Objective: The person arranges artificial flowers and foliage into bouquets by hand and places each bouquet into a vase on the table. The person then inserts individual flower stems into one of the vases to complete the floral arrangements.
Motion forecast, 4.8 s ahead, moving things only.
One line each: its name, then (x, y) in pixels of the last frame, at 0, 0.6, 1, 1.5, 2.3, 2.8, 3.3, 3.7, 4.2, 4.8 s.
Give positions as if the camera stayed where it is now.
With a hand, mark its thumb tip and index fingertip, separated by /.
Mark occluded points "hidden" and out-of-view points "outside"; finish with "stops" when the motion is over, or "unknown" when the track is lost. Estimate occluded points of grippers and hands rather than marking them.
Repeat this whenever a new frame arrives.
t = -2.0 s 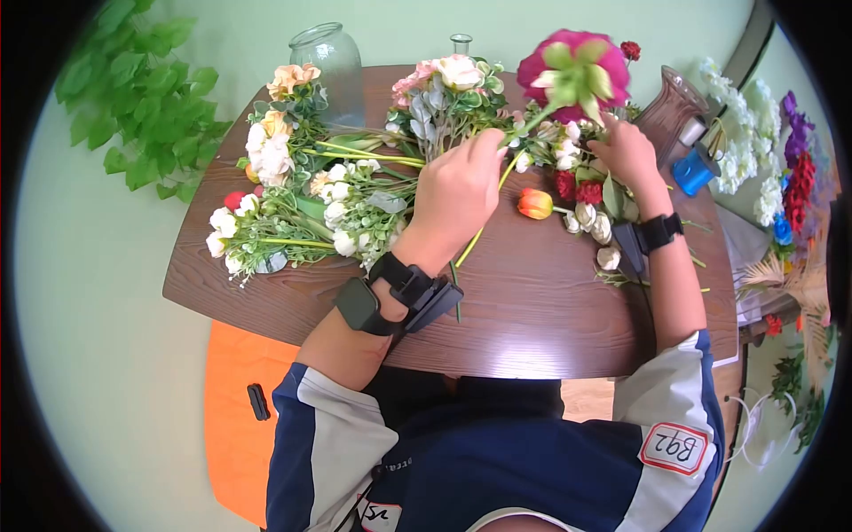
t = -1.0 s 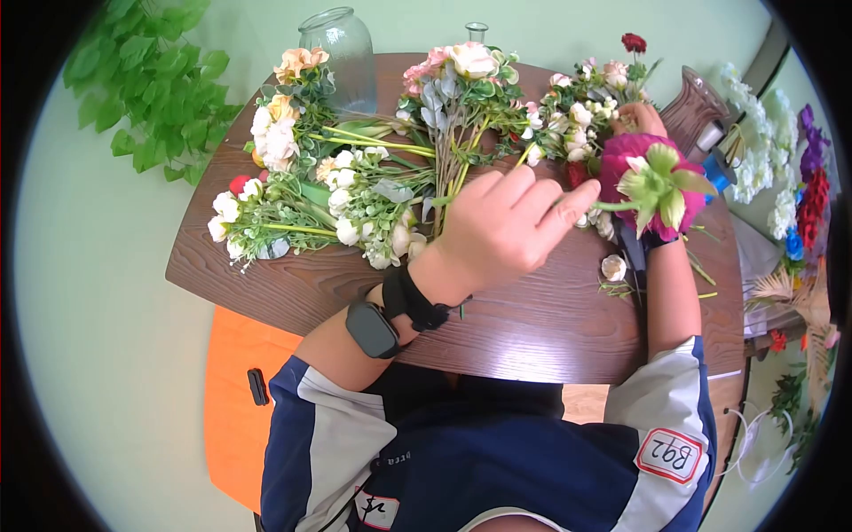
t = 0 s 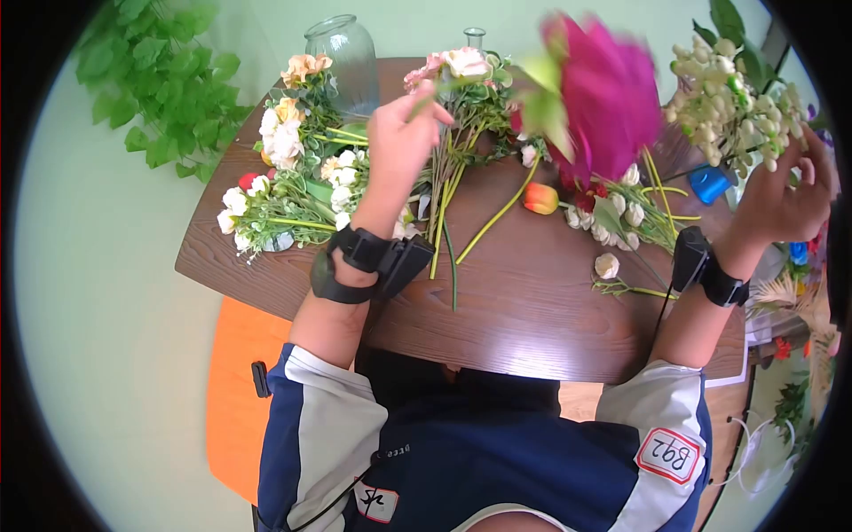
large magenta peony: (592, 100) (653, 232) (596, 245) (594, 284) (573, 372) (608, 277) (604, 287) (590, 314) (567, 302) (636, 235)
white berry sprig with leaves: (732, 100) (636, 97) (622, 119) (570, 140) (524, 154) (504, 131) (535, 108) (499, 131) (517, 162) (665, 78)
red carnation stem: hidden (739, 22) (740, 29) (648, 12) (680, 73) (645, 81) (651, 79) (660, 81) (628, 97) (592, 115)
left hand: (432, 90)/(447, 120) (488, 131)/(480, 119) (504, 166)/(492, 158) (518, 178)/(493, 137) (523, 214)/(523, 194) (484, 176)/(493, 161) (501, 175)/(495, 187) (496, 181)/(507, 183) (486, 203)/(493, 195) (488, 140)/(482, 106)
right hand: (795, 128)/(801, 125) (696, 93)/(712, 88) (689, 95)/(708, 96) (635, 98)/(646, 94) (589, 133)/(615, 133) (581, 113)/(590, 97) (597, 94)/(604, 82) (565, 111)/(561, 95) (598, 116)/(578, 107) (705, 94)/(697, 100)

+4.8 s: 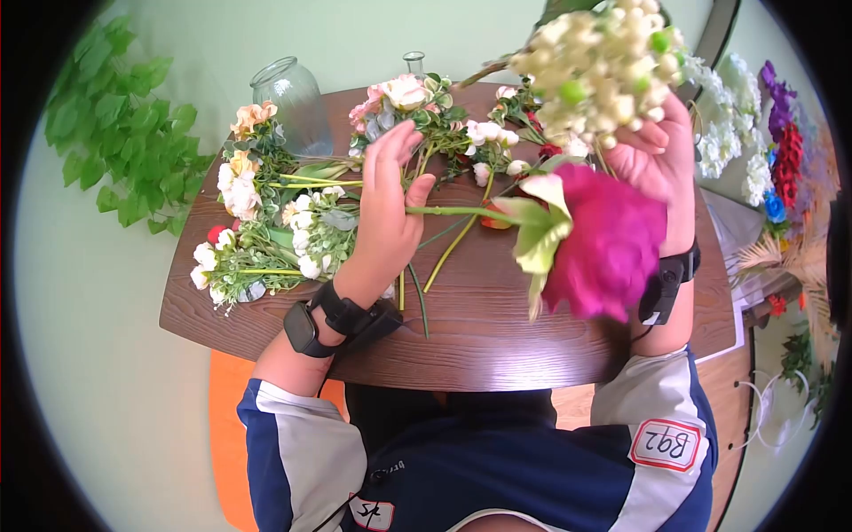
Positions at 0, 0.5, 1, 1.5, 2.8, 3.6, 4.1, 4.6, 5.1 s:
large magenta peony: (592, 239) (530, 369) (544, 336) (158, 219) (227, 220) (232, 222) (348, 101) (392, 87) (325, 115)
white berry sprig with leaves: (599, 73) (543, 130) (527, 125) (267, 54) (297, 139) (301, 151) (316, 145) (328, 140) (340, 135)
pink rose bunch with grey foliage: (397, 109) (397, 109) (397, 109) (397, 109) (397, 109) (397, 109) (397, 109) (432, 157) (559, 26)
left hand: (429, 170)/(418, 136) (449, 195)/(443, 163) (434, 175)/(417, 201) (338, 122)/(331, 175) (343, 136)/(363, 187) (348, 133)/(370, 203) (357, 141)/(371, 170) (389, 152)/(388, 182) (381, 158)/(383, 184)
right hand: (645, 80)/(636, 90) (598, 88)/(605, 103) (577, 91)/(557, 94) (481, 174)/(475, 150) (421, 261)/(401, 275) (418, 244)/(413, 263) (419, 235)/(406, 221) (428, 229)/(455, 209) (495, 144)/(521, 128)

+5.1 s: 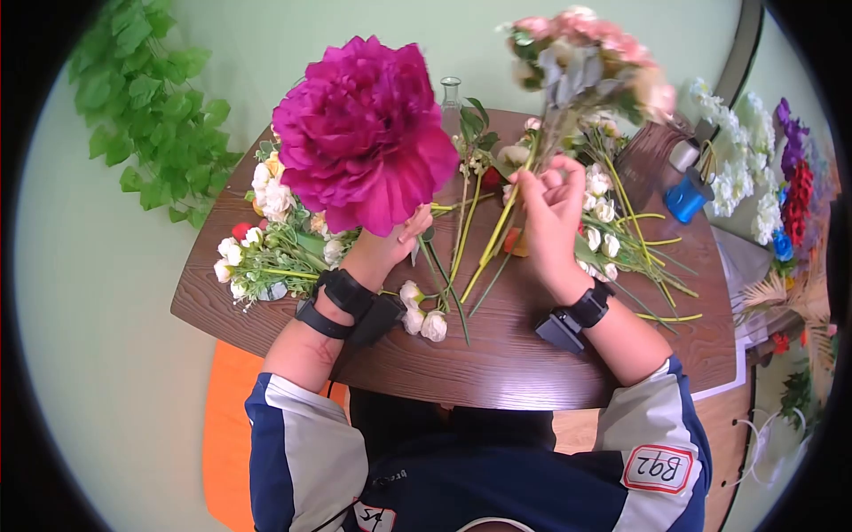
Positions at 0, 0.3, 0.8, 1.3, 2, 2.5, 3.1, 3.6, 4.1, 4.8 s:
large magenta peony: (363, 133) (316, 159) (314, 149) (367, 121) (463, 101) (438, 124) (500, 93) (490, 81) (445, 106) (536, 85)
white berry sprig with leaves: (376, 154) (384, 152) (382, 151) (376, 142) (369, 130) (343, 163) (378, 142) (368, 185) (344, 170) (365, 144)
pink rose bunch with grey foliage: (586, 69) (535, 67) (559, 73) (645, 76) (586, 91) (483, 53) (409, 82) (445, 134) (445, 119) (445, 99)
left hand: (412, 180)/(412, 205) (399, 161)/(425, 194) (396, 157)/(425, 192) (405, 161)/(423, 186) (408, 162)/(422, 173) (426, 187)/(439, 184) (418, 174)/(439, 168) (438, 181)/(463, 169) (441, 180)/(441, 211) (382, 170)/(425, 198)
right hand: (519, 177)/(544, 164) (502, 193)/(521, 173) (524, 174)/(534, 159) (583, 148)/(592, 132) (567, 159)/(561, 164) (461, 230)/(471, 191) (459, 241)/(475, 196) (491, 215)/(503, 173) (461, 241)/(466, 196) (496, 208)/(508, 172)

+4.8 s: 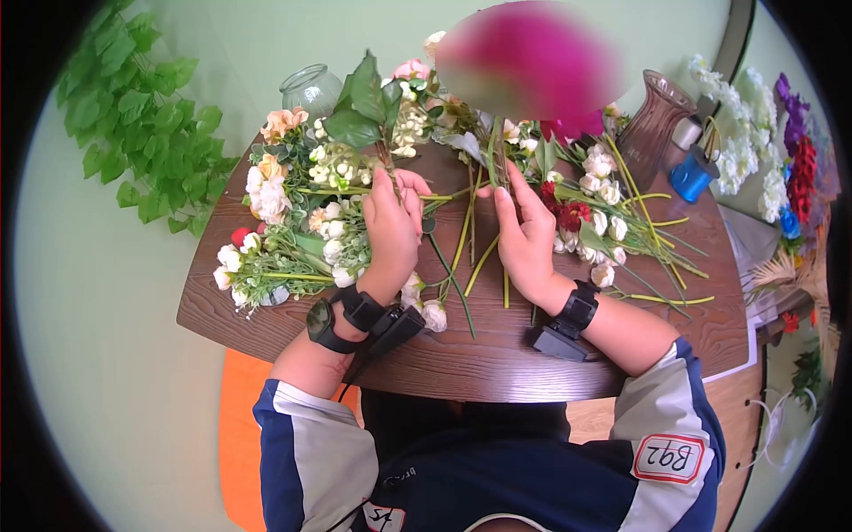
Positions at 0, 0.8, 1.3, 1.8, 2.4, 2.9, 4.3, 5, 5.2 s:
large magenta peony: (530, 66) (411, 118) (438, 87) (452, 108) (468, 100) (456, 92) (382, 102) (389, 118) (401, 132)
white berry sprig with leaves: (357, 140) (383, 169) (400, 187) (389, 178) (409, 158) (397, 154) (365, 183) (324, 238) (326, 248)
pink rose bunch with grey foliage: (433, 86) (539, 62) (552, 69) (468, 86) (373, 120) hidden (477, 67) hidden hidden
left hand: (376, 165)/(423, 190) (435, 200)/(438, 188) (457, 197)/(469, 200) (450, 193)/(451, 191) (461, 197)/(455, 188) (456, 191)/(457, 190) (437, 183)/(435, 190) (469, 226)/(467, 226) (452, 224)/(449, 219)
right hand: (497, 196)/(507, 159) (503, 191)/(519, 163) (499, 190)/(517, 163) (473, 216)/(487, 192) (466, 219)/(477, 184) (480, 202)/(486, 182) (458, 236)/(468, 185) (453, 251)/(454, 196) (450, 252)/(442, 212)

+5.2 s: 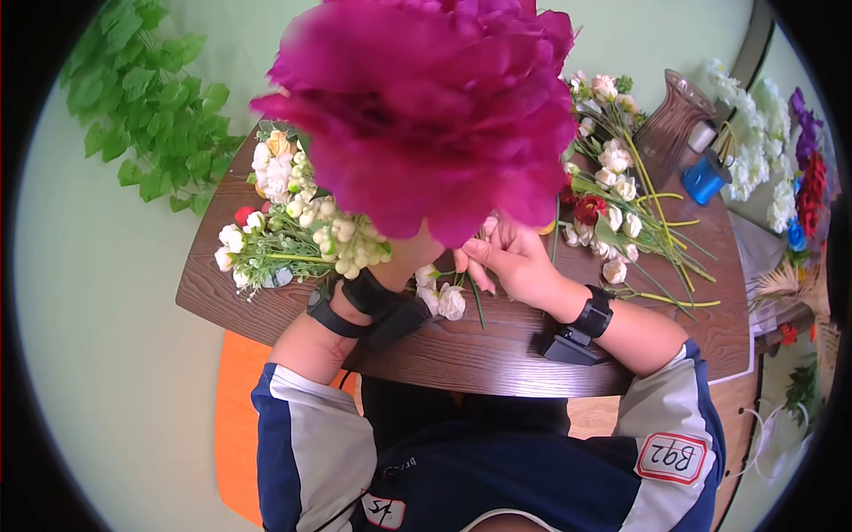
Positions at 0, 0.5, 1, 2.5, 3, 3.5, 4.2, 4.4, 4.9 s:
large magenta peony: (423, 113) (396, 121) (434, 82) (490, 73) (489, 85) (431, 100) (412, 98) (405, 116) (417, 89)
white berry sprig with leaves: (339, 229) (358, 245) (365, 224) (391, 218) (433, 215) (386, 215) (383, 213) (378, 234) (383, 189)
pink rose bunch with grey foliage: hidden hidden (304, 102) (344, 100) (326, 115) (292, 136) (295, 133) (287, 156) (304, 143)
left hand: (471, 210)/(468, 204) (444, 189)/(438, 193) (427, 208)/(453, 198) (447, 194)/(495, 165) (388, 219)/(413, 204) (432, 216)/(430, 211) (443, 192)/(436, 211) (432, 191)/(423, 211) (461, 179)/(437, 196)
right hand: (470, 238)/(462, 196) (465, 226)/(461, 231) (478, 228)/(481, 244) (488, 228)/(510, 253) (478, 228)/(494, 253) (474, 213)/(463, 244) (462, 229)/(457, 238) (459, 237)/(454, 235) (456, 241)/(465, 237)

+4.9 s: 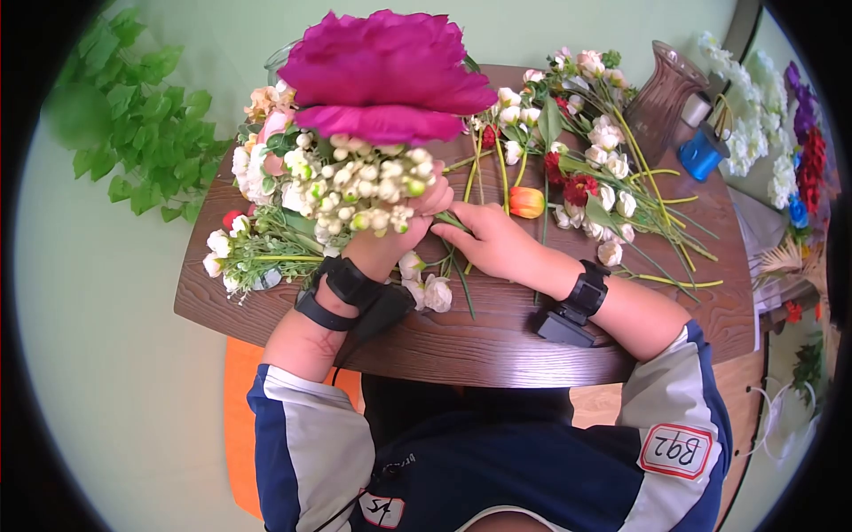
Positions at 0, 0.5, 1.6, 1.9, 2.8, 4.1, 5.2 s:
large magenta peony: (383, 77) (359, 102) (347, 109) (339, 110) (325, 121) (294, 115) (406, 62)
white berry sprig with leaves: (357, 184) (344, 215) (335, 224) (332, 222) (344, 233) (314, 215) (362, 157)
pink rose bunch with grey foliage: (273, 144) (264, 147) hidden hidden hidden hidden (284, 126)
small white rosebud stem: (503, 104) (503, 104) (489, 80) (506, 23) (406, 67) (357, 64) (301, 75)
left hand: (436, 167)/(411, 186) (427, 171)/(398, 195) (402, 167)/(390, 197) (407, 167)/(389, 197) (415, 170)/(423, 175) (386, 140)/(415, 140) (427, 149)/(417, 167)
right hand: (437, 231)/(448, 227) (438, 247)/(455, 236) (503, 161)/(508, 145) (504, 161)/(517, 141) (459, 219)/(453, 184) (465, 176)/(462, 194) (435, 255)/(434, 201)

